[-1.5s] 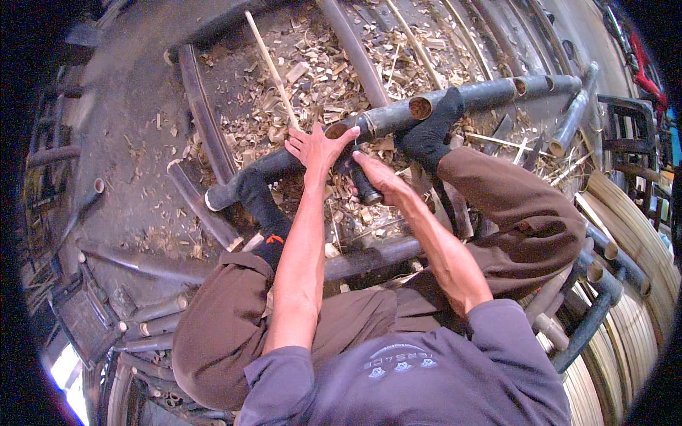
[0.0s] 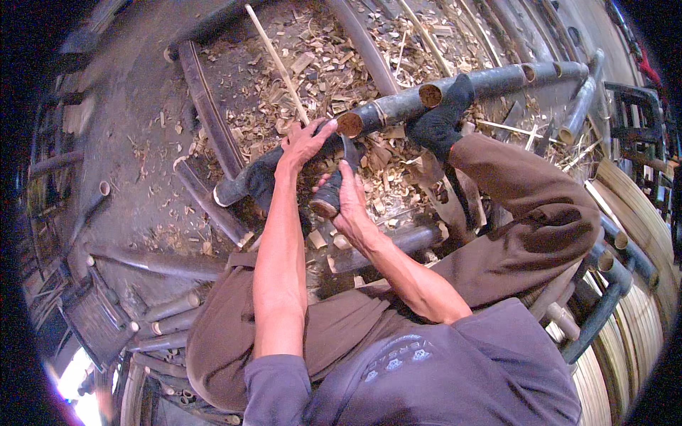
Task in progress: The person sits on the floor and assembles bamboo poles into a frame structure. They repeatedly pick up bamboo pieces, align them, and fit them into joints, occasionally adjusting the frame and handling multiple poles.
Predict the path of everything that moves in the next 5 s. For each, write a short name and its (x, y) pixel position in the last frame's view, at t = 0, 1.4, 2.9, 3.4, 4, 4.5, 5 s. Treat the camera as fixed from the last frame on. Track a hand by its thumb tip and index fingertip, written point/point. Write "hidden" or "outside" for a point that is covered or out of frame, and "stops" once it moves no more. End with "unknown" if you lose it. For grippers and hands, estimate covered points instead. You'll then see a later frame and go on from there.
curved knife with black wrapped handle: (335, 183) (342, 173) (386, 143) (349, 64) (333, 81) (381, 113) (331, 98)
left hand: (335, 126)/(321, 120) (354, 138)/(322, 118) (396, 122)/(404, 131) (305, 58)/(346, 53) (311, 40)/(334, 44) (419, 75)/(420, 75) (313, 52)/(310, 62)
right hand: (344, 159)/(339, 167) (344, 157)/(345, 160) (415, 148)/(416, 143) (337, 75)/(340, 45) (324, 51)/(325, 54) (410, 74)/(401, 71) (318, 58)/(303, 83)

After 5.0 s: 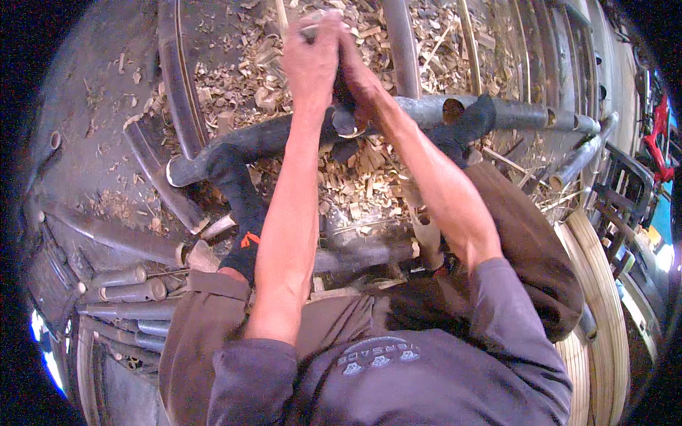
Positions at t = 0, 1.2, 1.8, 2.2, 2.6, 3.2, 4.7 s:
curved knife with black wrapped handle: (342, 87) (345, 178) (347, 203) (347, 203) (347, 203) hidden (357, 144)
ladder-like bamboo frame: (400, 53) (400, 53) (462, 41) (448, 35) (437, 36) (436, 38) (422, 30)
left hand: (338, 17)/(325, 27) (314, 110)/(301, 92) (341, 127)/(338, 89) (330, 133)/(323, 93) (271, 139)/(262, 96) (286, 115)/(265, 89) (377, 107)/(344, 85)
right hand: (341, 28)/(306, 51) (323, 187)/(342, 164) (411, 186)/(414, 169) (377, 191)/(382, 177) (371, 188)/(374, 177) (328, 195)/(333, 158) (369, 130)/(356, 132)

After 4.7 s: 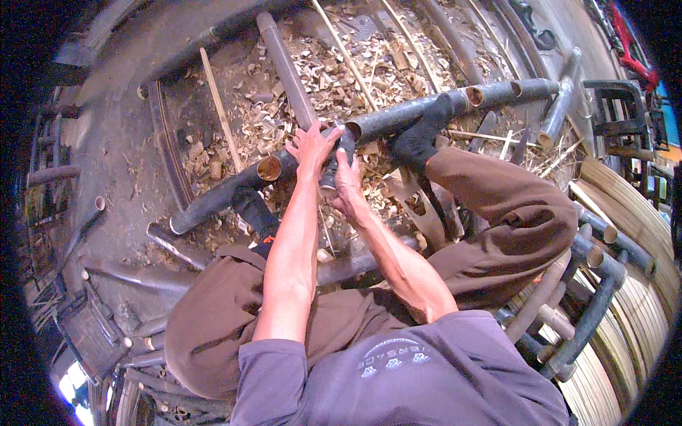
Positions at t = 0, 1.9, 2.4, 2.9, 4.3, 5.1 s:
curved knife with black wrapped handle: (337, 162) (335, 177) (331, 181) (413, 150) (385, 149) (348, 186)
left hand: (343, 131)/(319, 126) (334, 135)/(320, 127) (343, 148)/(321, 130) (403, 113)/(395, 109) (346, 139)/(324, 120) (321, 165)/(312, 125)
right hand: (341, 149)/(336, 156) (344, 162)/(335, 167) (333, 168)/(333, 174) (413, 161)/(414, 134) (388, 166)/(391, 146) (352, 171)/(349, 175)

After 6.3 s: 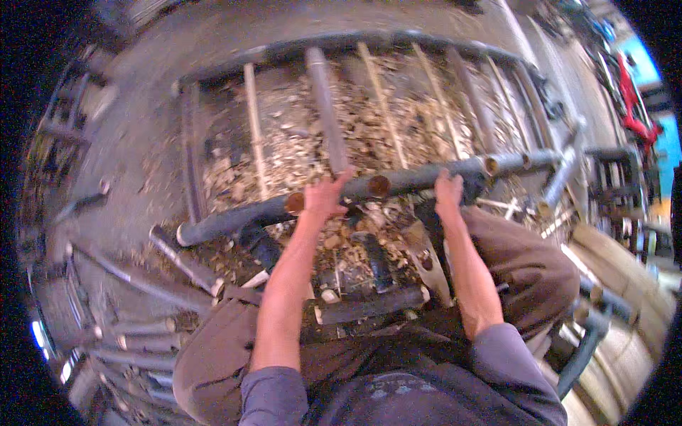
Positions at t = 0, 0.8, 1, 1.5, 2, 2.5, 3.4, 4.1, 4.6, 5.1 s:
curved knife with black wrapped handle: (376, 261) (376, 261) (376, 261) (376, 261) (373, 251) (381, 248) (362, 203) (364, 252) (375, 267) (375, 267)
ladder-like bamboo frame: (373, 106) (375, 107) (342, 118) stops
left hand: (344, 212)/(351, 170) (277, 223)/(279, 177) (253, 206)/(246, 185) (276, 180)/(268, 169) (316, 219)/(309, 187) (346, 201)/(326, 175) (356, 188)/(341, 174) (338, 182)/(334, 173) (337, 206)/(331, 174) (339, 209)/(329, 179)
right hand: (443, 167)/(451, 174) (376, 185)/(383, 187) (344, 200)/(349, 198) (366, 245)/(365, 233) (370, 267)/(383, 232) (378, 253)/(390, 244) (367, 203)/(369, 193) (364, 257)/(370, 241) (521, 192)/(519, 188) (504, 207)/(506, 205)

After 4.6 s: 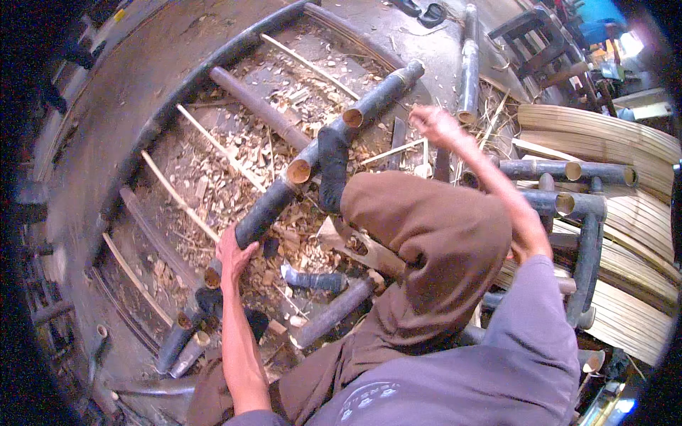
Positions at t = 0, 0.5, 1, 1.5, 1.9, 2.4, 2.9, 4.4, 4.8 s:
thin bamboo measuring stick: (394, 150) (408, 146) (395, 156) (275, 142) (255, 149) (275, 192) (279, 194) (265, 195) (253, 218)
left hand: (254, 247)/(233, 224) (254, 251)/(233, 230) (259, 253)/(234, 230) (264, 250)/(239, 227) (266, 245)/(239, 225) (302, 240)/(271, 226) (297, 229)/(266, 213) (321, 241)/(297, 224) unknown
right hand: (411, 123)/(408, 119) (415, 141)/(417, 137) (384, 161)/(378, 150) (272, 160)/(273, 157) (250, 155)/(254, 159) (291, 180)/(283, 179) (291, 185)/(287, 182) (271, 197)/(266, 192) (255, 219)/(254, 214)

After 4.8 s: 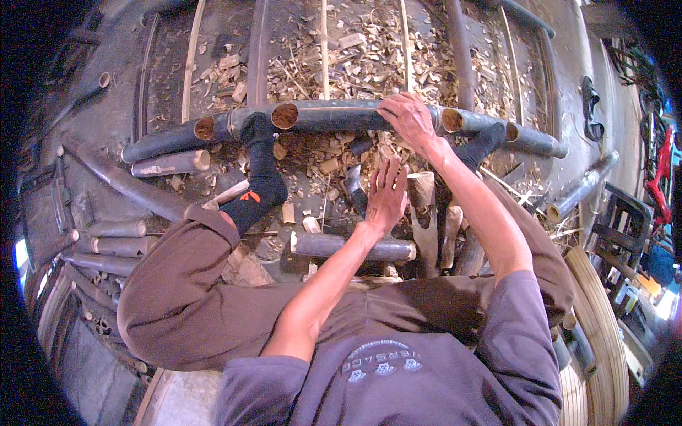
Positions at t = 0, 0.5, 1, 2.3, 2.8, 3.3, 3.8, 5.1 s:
thin bamboo measuring stick: (362, 108) (357, 110) (358, 110) (516, 192) stops
hand saw with wooden handle: (516, 230) (516, 230) (516, 230) (516, 230) (516, 230) (510, 230) hidden (382, 144)
right hand: (383, 112)/(384, 108) (383, 113)/(383, 108) (383, 113)/(383, 108) (495, 270)/(494, 267) (466, 269)/(461, 271) (459, 250)/(457, 250) (528, 296)/(525, 297) (377, 195)/(393, 174)

